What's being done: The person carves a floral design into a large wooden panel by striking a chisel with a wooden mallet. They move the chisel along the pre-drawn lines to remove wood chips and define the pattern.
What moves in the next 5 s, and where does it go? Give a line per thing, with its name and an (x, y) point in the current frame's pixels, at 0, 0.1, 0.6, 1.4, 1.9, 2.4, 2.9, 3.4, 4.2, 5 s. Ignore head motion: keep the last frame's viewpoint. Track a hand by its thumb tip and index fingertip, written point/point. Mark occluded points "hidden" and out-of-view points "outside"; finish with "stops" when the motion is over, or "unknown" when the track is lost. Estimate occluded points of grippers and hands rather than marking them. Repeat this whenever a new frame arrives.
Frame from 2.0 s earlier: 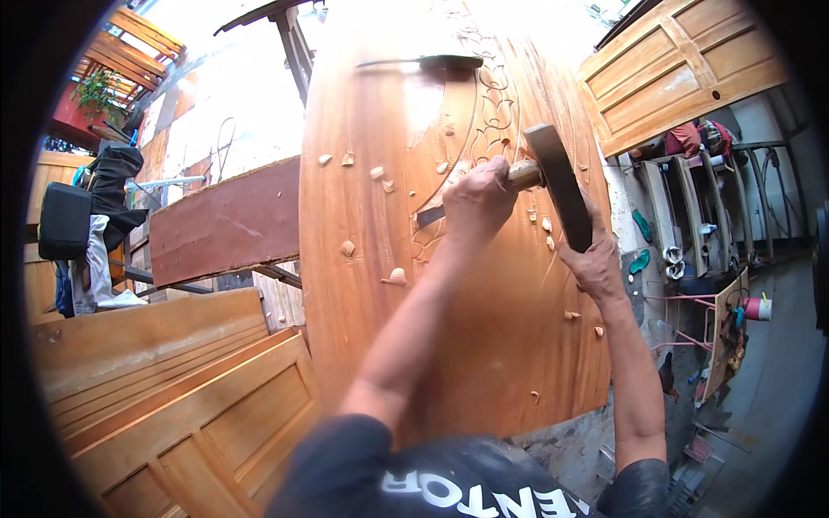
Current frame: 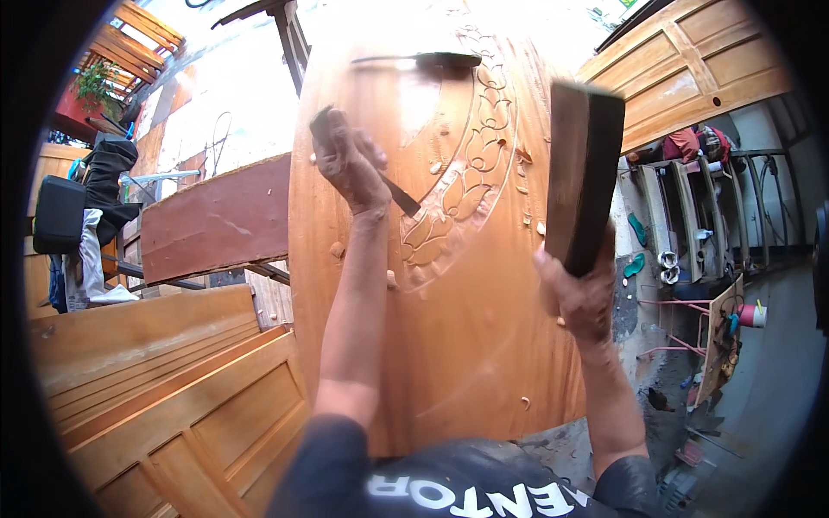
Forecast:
flat chisel with wooden handle: (365, 164) (369, 161) (377, 158) (370, 161) (375, 166) (369, 163) (389, 159) (368, 163) (343, 167) (377, 196)
dark wooden block mallet: (582, 181) (574, 130) (364, 64) (331, 95) (323, 109) (344, 91) (365, 76) (398, 33) (475, 86) (603, 338)
left hand: (332, 114)/(344, 117) (339, 110)/(348, 115) (361, 103)/(357, 116) (353, 114)/(348, 124) (350, 114)/(353, 122) (355, 105)/(356, 110) (383, 102)/(379, 117) (349, 109)/(359, 120) (310, 121)/(322, 126) (401, 169)/(400, 151)
right hand: (542, 257)/(573, 207) (535, 202)/(571, 149) (417, 69)/(366, 43) (368, 71)/(332, 65) (372, 70)/(328, 73) (386, 51)/(349, 1) (426, 68)/(359, 50) (398, 52)/(351, 7) (500, 158)/(504, 95) (553, 361)/(569, 353)

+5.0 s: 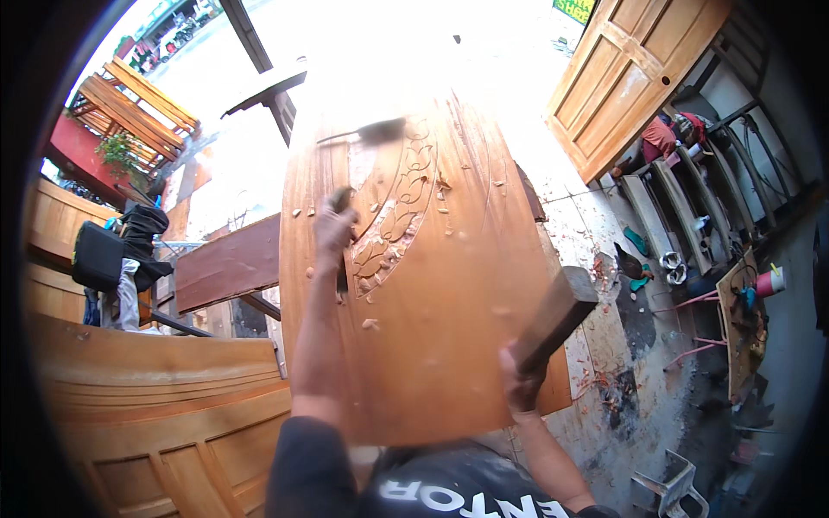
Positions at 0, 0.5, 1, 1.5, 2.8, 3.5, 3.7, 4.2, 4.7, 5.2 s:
flat chisel with wooden handle: (341, 237) (403, 303) (402, 298) (388, 302) (477, 149) (455, 122) stops
dark wooden block mallet: (551, 324) (623, 378) (606, 395) (624, 369) (600, 222) (588, 200) (575, 193) (535, 153) (546, 161) (545, 147)
left hand: (353, 214)/(351, 201) (433, 278)/(405, 255) (424, 274)/(393, 252) (403, 287)/(378, 274) (478, 140)/(459, 136) (430, 306)/(401, 316) (428, 377)/(410, 403) (371, 265)/(343, 273) (352, 190)/(325, 184) (360, 387)/(348, 411)
right hand: (503, 353)/(517, 344) (585, 390)/(600, 372) (599, 420)/(611, 404) (633, 394)/(640, 378) (617, 238)/(614, 229) (609, 210)/(607, 202) (596, 199)/(592, 192) (557, 160)/(552, 155) (566, 166)/(561, 158) (560, 158)/(561, 157)

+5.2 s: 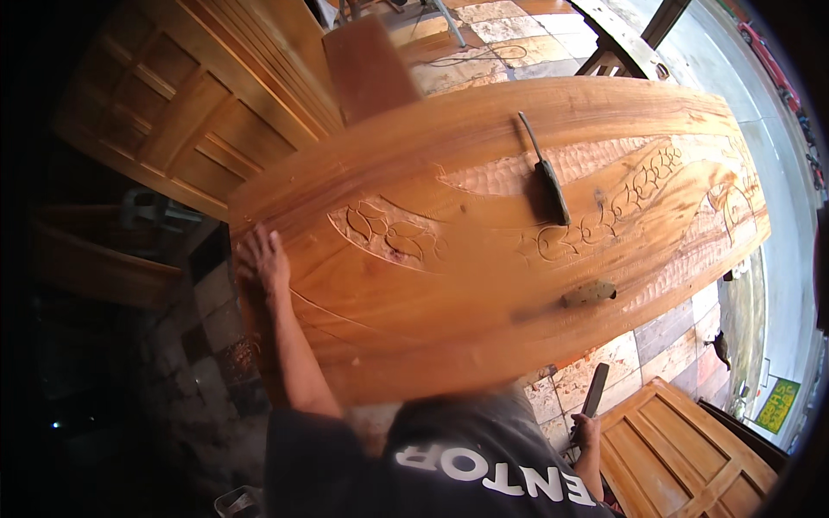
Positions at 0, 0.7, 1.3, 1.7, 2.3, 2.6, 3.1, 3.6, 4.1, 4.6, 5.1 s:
flat chisel with wooden handle: (573, 300) (571, 290) (383, 226) (405, 205) (410, 200) (425, 196) (426, 202) (428, 205) (404, 200) (423, 206) (429, 199)
dark wooden block mallet: (592, 399) (588, 391) (641, 389) (639, 324) (551, 120) (447, 126) (466, 101) (458, 114) (472, 111) (469, 113) (500, 102)
left hand: (276, 234)/(258, 227) (592, 294)/(591, 266) (343, 195)/(379, 177) (387, 166)/(403, 160) (404, 148)/(410, 154) (438, 153)/(435, 153) (445, 163)/(442, 156) (448, 169)/(445, 166) (420, 155)/(425, 156) (444, 169)/(445, 161) (443, 152)/(443, 156)
right hand: (575, 416)/(578, 416) (573, 412)/(582, 407) (611, 401)/(621, 398) (584, 356)/(602, 344) (520, 170)/(547, 123) (493, 143)/(462, 101) (502, 136)/(481, 93) (496, 161)/(472, 112) (509, 169)/(493, 109) (507, 166)/(491, 125) (513, 149)/(520, 91)

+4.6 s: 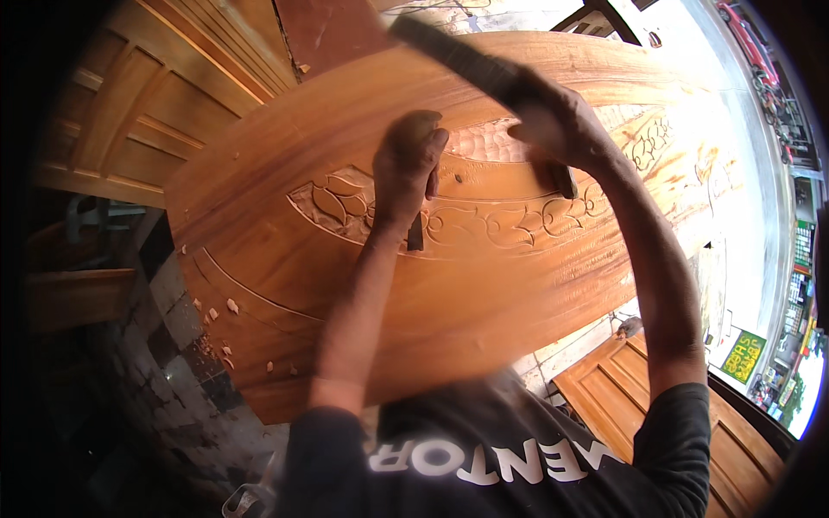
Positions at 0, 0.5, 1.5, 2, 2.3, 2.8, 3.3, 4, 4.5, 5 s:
flat chisel with wooden handle: (416, 180) (425, 172) (434, 176) (436, 182) (428, 177) (439, 180) (450, 181) (449, 175) (446, 180) (451, 185)
dark wooden block mallet: (473, 65) (518, 56) (497, 52) (484, 59) (502, 70) (468, 105) (543, 52) (587, 60) (473, 105) (510, 44)
left hand: (442, 134)/(438, 122) (444, 113)/(439, 117) (456, 129)/(448, 129) (468, 144)/(454, 127) (451, 126)/(448, 126) (470, 128)/(462, 135) (480, 136)/(472, 132) (470, 121)/(463, 126) (479, 132)/(468, 124) (477, 137)/(464, 133)
right hand: (516, 130)/(500, 81) (530, 114)/(544, 47) (520, 110)/(497, 62) (532, 125)/(502, 68) (546, 139)/(535, 74) (536, 125)/(500, 75) (540, 121)/(527, 67) (551, 75)/(570, 34) (538, 128)/(508, 77) (542, 117)/(522, 61)

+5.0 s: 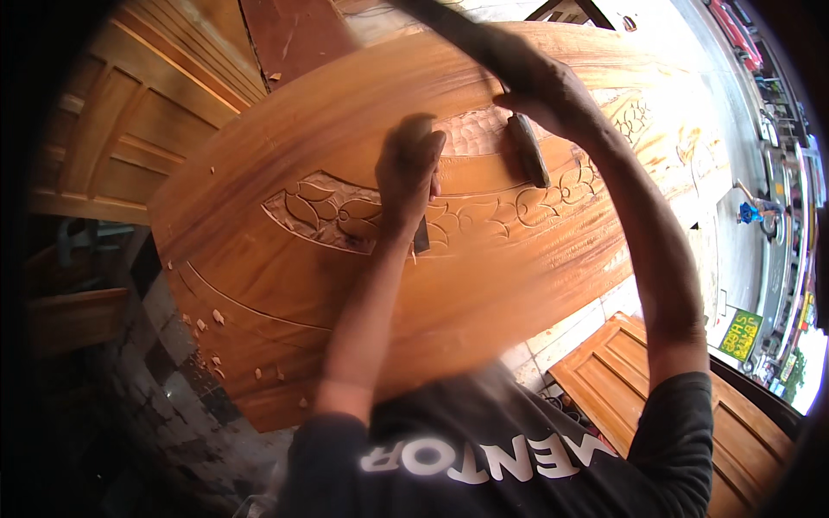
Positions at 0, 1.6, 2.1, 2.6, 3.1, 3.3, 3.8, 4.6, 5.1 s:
flat chisel with wooden handle: (418, 183) (436, 181) (435, 175) (440, 176) (431, 185) (439, 184) (440, 192) (374, 305) (419, 348)
dark wooden block mallet: (469, 36) (486, 51) (556, 47) (557, 48) (457, 107) (553, 47) (495, 120) (611, 238) (611, 239)
left hand: (441, 133)/(429, 130) (464, 138)/(453, 129) (450, 119)/(445, 125) (461, 125)/(453, 125) (452, 127)/(445, 135) (458, 131)/(453, 134) (467, 147)/(456, 139) (389, 306)/(386, 256) (445, 347)/(444, 311)
right hand: (508, 107)/(482, 52) (522, 124)/(496, 63) (539, 80)/(558, 25) (535, 93)/(530, 40) (527, 122)/(490, 73) (542, 100)/(541, 39) (542, 182)/(539, 112) (560, 274)/(573, 272) (562, 266)/(583, 257)

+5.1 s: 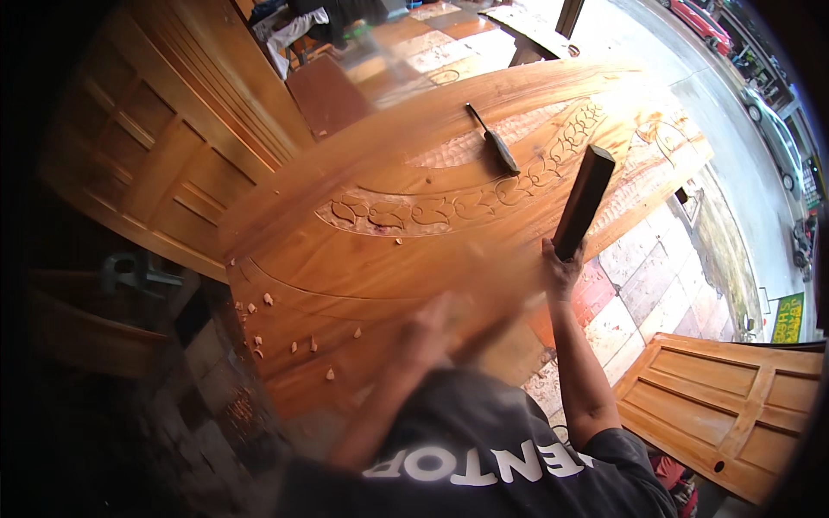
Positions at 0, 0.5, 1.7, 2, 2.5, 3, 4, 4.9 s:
flat chisel with wooden handle: (434, 324) (455, 325) (454, 148) (506, 147) (450, 226) (444, 290) (452, 291) (461, 263)
dark wooden block mallet: (582, 207) (561, 197) (586, 217) (593, 230) (574, 219) (573, 216) (604, 342) (584, 396)
left hand: (458, 323)/(451, 286) (459, 330)/(475, 298) (483, 153)/(497, 138) (530, 154)/(541, 144) (484, 233)/(488, 208) (476, 304)/(466, 290) (483, 306)/(486, 299) (492, 288)/(491, 285)
right hand: (548, 241)/(566, 232) (534, 230)/(562, 213) (546, 236)/(568, 239) (548, 247)/(573, 249) (538, 238)/(572, 235) (537, 237)/(573, 233) (546, 336)/(574, 329) (519, 370)/(551, 356)

